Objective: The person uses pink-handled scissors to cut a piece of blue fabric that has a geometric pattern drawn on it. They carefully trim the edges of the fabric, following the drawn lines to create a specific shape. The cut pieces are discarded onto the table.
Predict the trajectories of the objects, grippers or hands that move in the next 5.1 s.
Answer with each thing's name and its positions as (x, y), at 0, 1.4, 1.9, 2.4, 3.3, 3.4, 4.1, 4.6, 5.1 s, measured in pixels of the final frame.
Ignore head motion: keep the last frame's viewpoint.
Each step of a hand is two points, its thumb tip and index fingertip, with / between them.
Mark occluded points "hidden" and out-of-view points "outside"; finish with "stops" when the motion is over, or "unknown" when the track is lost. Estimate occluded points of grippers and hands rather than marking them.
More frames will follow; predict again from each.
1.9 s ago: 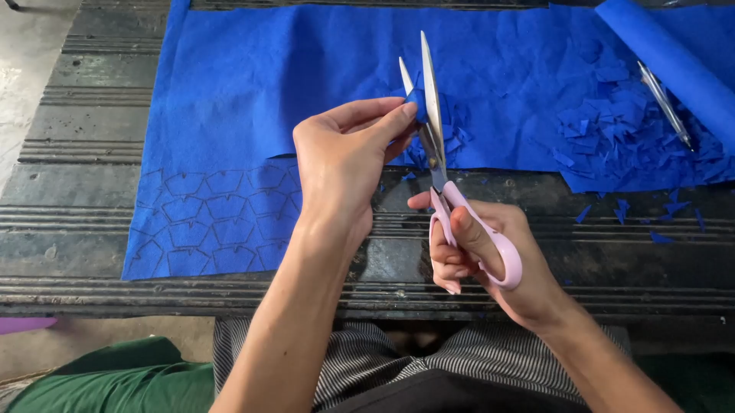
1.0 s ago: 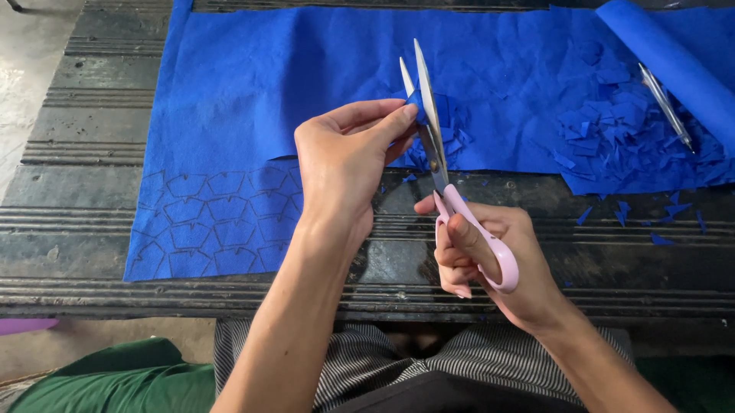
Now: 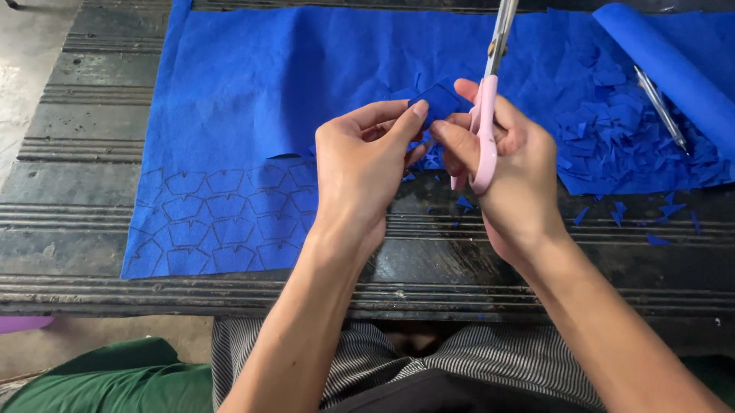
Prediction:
pink-handled scissors: (490, 71) (506, 60) (493, 100) (439, 167) (442, 168) stops
small blue fabric pentagon: (438, 103) (437, 111) (406, 88) (396, 88) (409, 95) stops
left hand: (427, 103)/(425, 109) (425, 100)/(433, 109) (411, 93)/(404, 107) (405, 91)/(403, 108) (415, 98)/(414, 108) stops
right hand: (435, 123)/(454, 86) (449, 121)/(477, 73) (459, 132)/(448, 131) (453, 204)/(407, 197) (455, 205)/(411, 200) (456, 206)/(410, 203) (462, 208)/(417, 207) (456, 210)/(423, 211) (453, 210)/(425, 214)

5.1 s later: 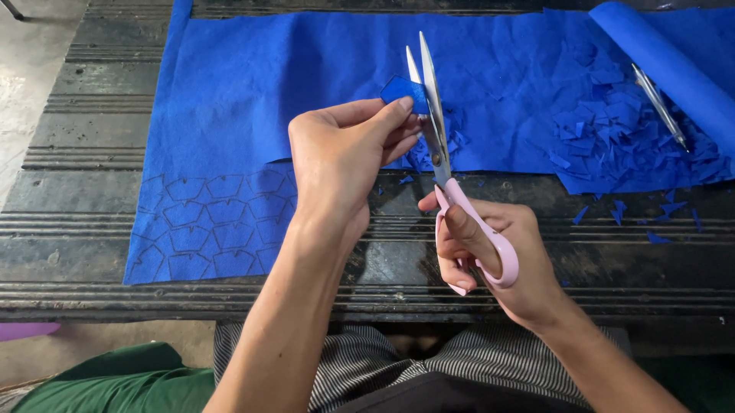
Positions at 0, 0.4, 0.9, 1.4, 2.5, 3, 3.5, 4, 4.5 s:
pink-handled scissors: (441, 171) (440, 172) (475, 159) (470, 160) (435, 178) (439, 173) (440, 176) stops
small blue fabric pentagon: (405, 95) (402, 98) (420, 161) (377, 114) hidden hidden hidden hidden hidden
blue fabric piece with drawn outlines: hidden hidden hidden hidden (377, 84) (404, 92) (404, 95) stops
left hand: (413, 97)/(412, 108) (410, 100)/(410, 110) (419, 158)/(412, 158) (340, 144)/(345, 127) (391, 78)/(362, 67) (409, 92)/(382, 90) (411, 92)/(378, 123) (408, 94)/(389, 114) (408, 94)/(390, 111)
right hand: (449, 208)/(423, 213) (444, 211)/(421, 217) (469, 189)/(449, 188) (462, 191)/(446, 189) (444, 224)/(405, 207) (448, 218)/(411, 204) (452, 220)/(416, 212) (444, 221)/(420, 220) (445, 222)/(424, 224)

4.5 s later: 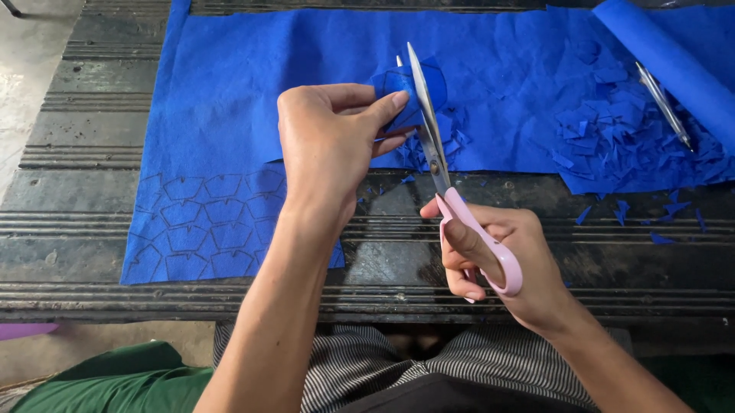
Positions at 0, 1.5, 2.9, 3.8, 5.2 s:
pink-handled scissors: (440, 179) (441, 187) (432, 197) (440, 188) (439, 189)
blue fabric piece with drawn outlines: (403, 96) (401, 110) (368, 139) (395, 122) (394, 121)
left hand: (409, 92)/(391, 110) (412, 98)/(404, 130) (379, 137)/(374, 134) (414, 119)/(413, 141) (412, 121)/(410, 137)

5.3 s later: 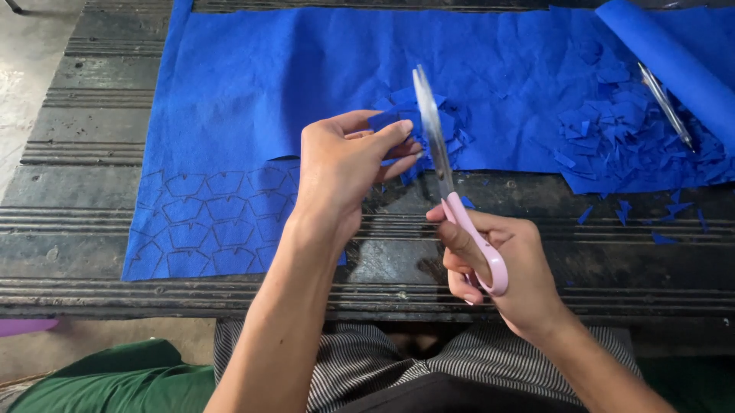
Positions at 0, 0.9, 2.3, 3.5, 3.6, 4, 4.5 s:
blue fabric piece with drawn outlines: (394, 122) (396, 108) (401, 110) (398, 103) stops
left hand: (412, 123)/(408, 125) (411, 119)/(405, 141) (415, 121)/(414, 137) (412, 114)/(414, 130) stops
right hand: (441, 227)/(427, 223) (445, 233)/(411, 221) (447, 230)/(413, 220) (448, 230)/(424, 229) stops

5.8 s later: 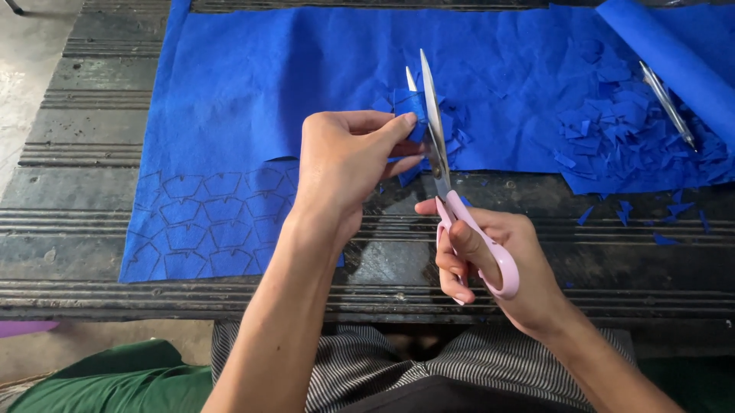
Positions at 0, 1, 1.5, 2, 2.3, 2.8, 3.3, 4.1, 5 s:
blue fabric piece with drawn outlines: (409, 112) (409, 114) (409, 115) (405, 117) (395, 126) (390, 97) (403, 115) stops
left hand: (416, 115)/(423, 130) (417, 117)/(426, 132) (416, 118)/(424, 133) (412, 121)/(420, 135) (403, 127)/(406, 142) (389, 106)/(379, 95) (402, 112)/(402, 111) (408, 114)/(401, 116) (411, 116)/(407, 121)
right hand: (452, 223)/(419, 230) (447, 224)/(424, 227) (445, 223)/(423, 227) (440, 228)/(422, 231) (434, 233)/(420, 230) (449, 231)/(409, 224) (442, 228)/(411, 228) (445, 228)/(409, 220) (449, 229)/(412, 222)

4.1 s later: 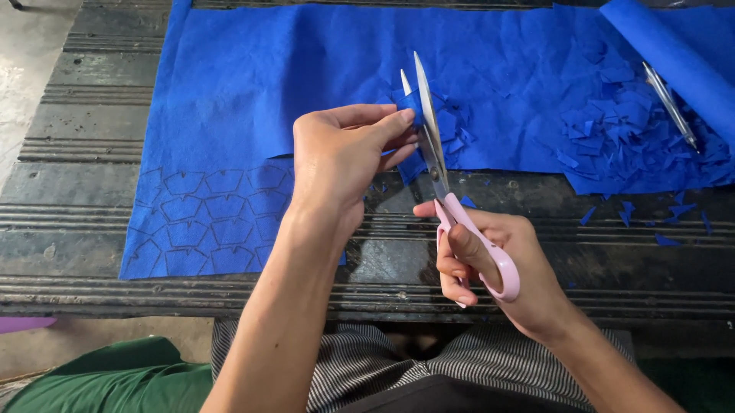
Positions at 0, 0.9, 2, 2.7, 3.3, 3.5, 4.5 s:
left hand: (413, 112)/(406, 114) (417, 113)/(412, 119) (420, 115)/(408, 111) (413, 98)/(406, 99) (420, 106)/(417, 108) stops
right hand: (450, 226)/(413, 218) (454, 227)/(416, 220) (447, 223)/(420, 223) (459, 230)/(413, 217) (461, 228)/(416, 215) (461, 228)/(419, 217) (451, 230)/(427, 227)

